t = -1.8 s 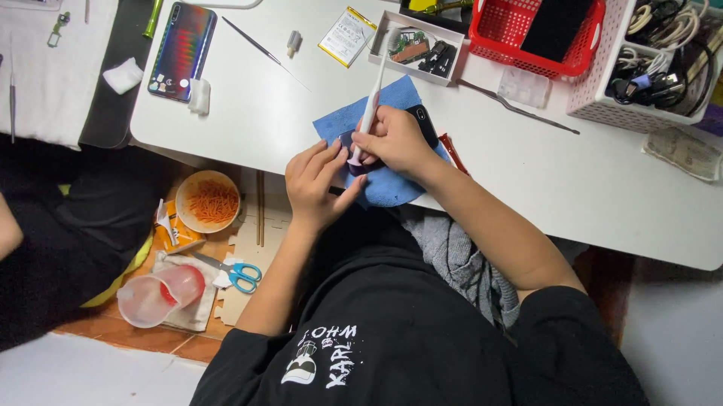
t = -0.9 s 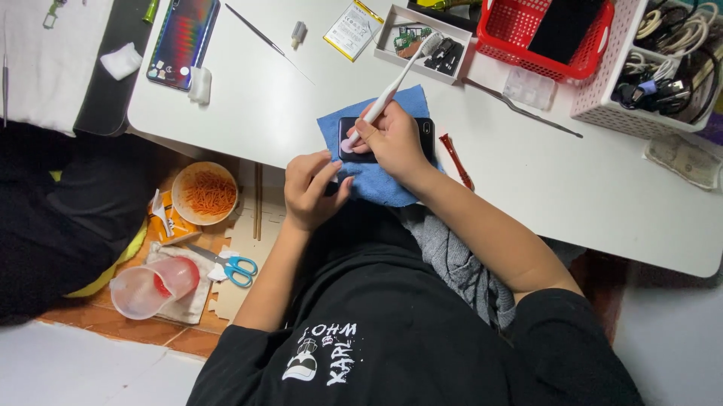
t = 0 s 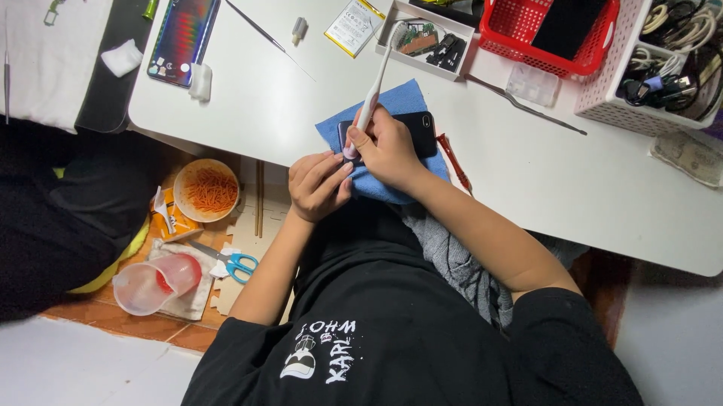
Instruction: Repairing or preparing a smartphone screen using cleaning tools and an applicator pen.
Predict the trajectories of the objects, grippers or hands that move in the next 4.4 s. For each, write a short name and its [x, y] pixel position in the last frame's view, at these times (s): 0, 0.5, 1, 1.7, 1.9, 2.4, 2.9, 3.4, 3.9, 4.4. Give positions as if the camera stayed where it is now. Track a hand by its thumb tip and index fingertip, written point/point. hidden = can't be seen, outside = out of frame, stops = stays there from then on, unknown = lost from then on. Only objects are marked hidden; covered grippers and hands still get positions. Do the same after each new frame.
pink and white toothbrush: [374, 92] [364, 93] [385, 89] [353, 117] [344, 125] [352, 107] [383, 126] [389, 142] [428, 105] [366, 109]
dark navy smartphone: [387, 138] [388, 138] [387, 140] [389, 137] [389, 137] [390, 137] [396, 148] [398, 150] [399, 154] [396, 156]
blue microfiber cloth: [383, 142] [384, 141] [381, 142] [383, 142] [384, 141] [384, 144] [390, 155] [393, 163] stops
right hand: [350, 124]/[353, 126] [348, 124]/[353, 130] [377, 114]/[374, 129] [333, 134]/[351, 134] [328, 139]/[352, 138] [335, 139]/[350, 136] [362, 149]/[371, 146] [365, 173]/[375, 172] [381, 124]/[386, 121] [350, 132]/[362, 130]

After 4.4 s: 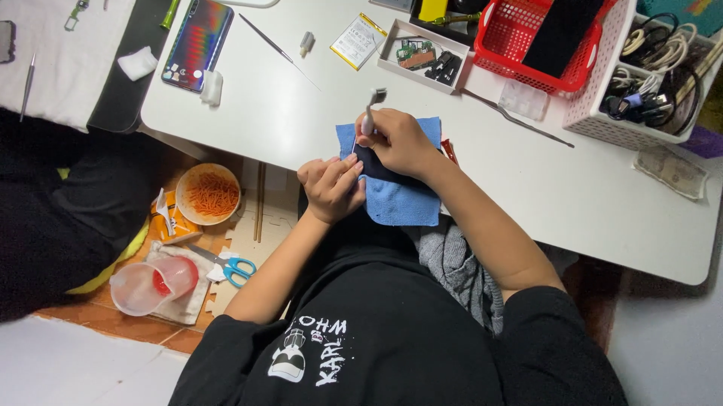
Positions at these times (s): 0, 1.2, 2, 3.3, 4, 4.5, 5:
pink and white toothbrush: [368, 117] [379, 103] [397, 132] [393, 95] [420, 147] [421, 149] [426, 151]
dark navy smartphone: [395, 162] [397, 146] [388, 138] [384, 139] [388, 144] stops
blue microfiber cloth: [391, 171] [388, 155] [389, 150] [386, 153] [389, 160] stops
left hand: [363, 182]/[362, 166] [366, 152]/[361, 129] [368, 151]/[362, 116] [368, 154]/[342, 83] [370, 159]/[351, 93] [370, 160]/[354, 96] [376, 167]/[364, 96]
right hand: [353, 138]/[364, 136] [366, 128]/[375, 123] [374, 144]/[385, 147] [373, 116]/[378, 114] [392, 145]/[398, 150] [392, 151]/[398, 153] [392, 157]/[398, 160]

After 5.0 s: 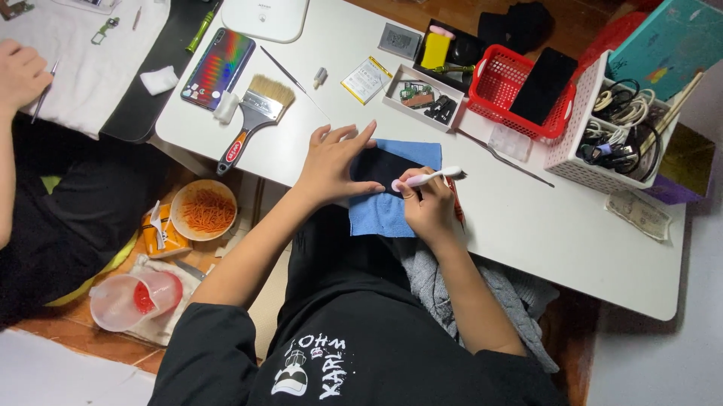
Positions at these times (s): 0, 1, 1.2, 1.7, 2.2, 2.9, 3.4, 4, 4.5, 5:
pink and white toothbrush: [429, 177] [453, 183] [443, 138] [436, 148] [463, 186] [452, 163] [466, 148] [463, 190] [445, 139] [479, 178]
left hand: [380, 190]/[375, 125] [380, 189]/[375, 123] [381, 188]/[377, 124] [383, 186]/[380, 136] stops
right hand: [398, 180]/[403, 184] [408, 183]/[410, 185] [402, 148]/[408, 148] [405, 158]/[409, 159] [418, 192]/[421, 195] [419, 172]/[423, 172] [421, 154]/[427, 153] [428, 199]/[433, 199] [421, 156]/[424, 153] [444, 192]/[446, 192]

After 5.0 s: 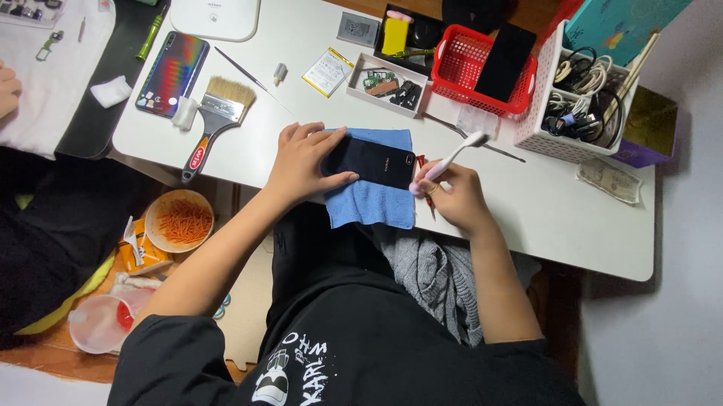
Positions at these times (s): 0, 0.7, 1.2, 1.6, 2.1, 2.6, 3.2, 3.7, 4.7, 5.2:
pink and white toothbrush: [447, 161] [428, 142] [511, 133] [345, 134] [338, 138] [333, 138] [324, 143] [335, 159] [340, 162] [308, 134]
left hand: [356, 176]/[345, 130] [356, 178]/[346, 131] [355, 180]/[344, 129] [349, 196]/[328, 113] [345, 148]/[335, 129] [337, 141]/[338, 134] [343, 157]/[344, 153] [348, 167]/[347, 163] [348, 175]/[353, 174] [298, 144]/[292, 129]
right hand: [414, 179]/[417, 179] [402, 143]/[420, 153] [478, 119]/[463, 134] [326, 150]/[335, 147] [322, 154]/[348, 158] [354, 184]/[355, 143] stops

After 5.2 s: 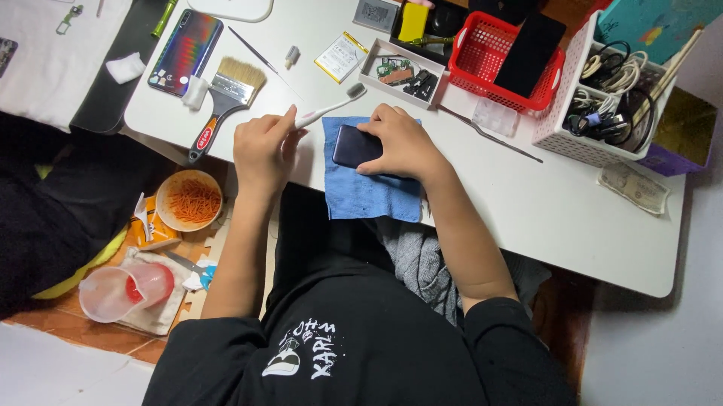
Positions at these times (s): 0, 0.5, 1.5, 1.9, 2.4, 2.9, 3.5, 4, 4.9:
pink and white toothbrush: [311, 116] [252, 100] [135, 86] stops
thin metal applicator pen: [263, 61] [263, 61] [263, 61] [263, 61] [276, 130] [382, 127] [480, 109] [479, 110] [473, 111]
left hand: [302, 127]/[296, 111] [265, 113]/[261, 100] [199, 114]/[122, 112] [324, 134]/[304, 104] [295, 185]/[303, 182] [359, 175]/[358, 177] [354, 127]/[346, 102] [353, 124]/[343, 109] [353, 124]/[344, 116]
right hand: [359, 170]/[360, 129] [359, 172]/[360, 128] [353, 146]/[365, 115] [383, 98]/[384, 99] [381, 94]/[379, 112] [395, 96]/[368, 114] [492, 90]/[477, 105] [492, 87]/[472, 109] [481, 90]/[464, 114]

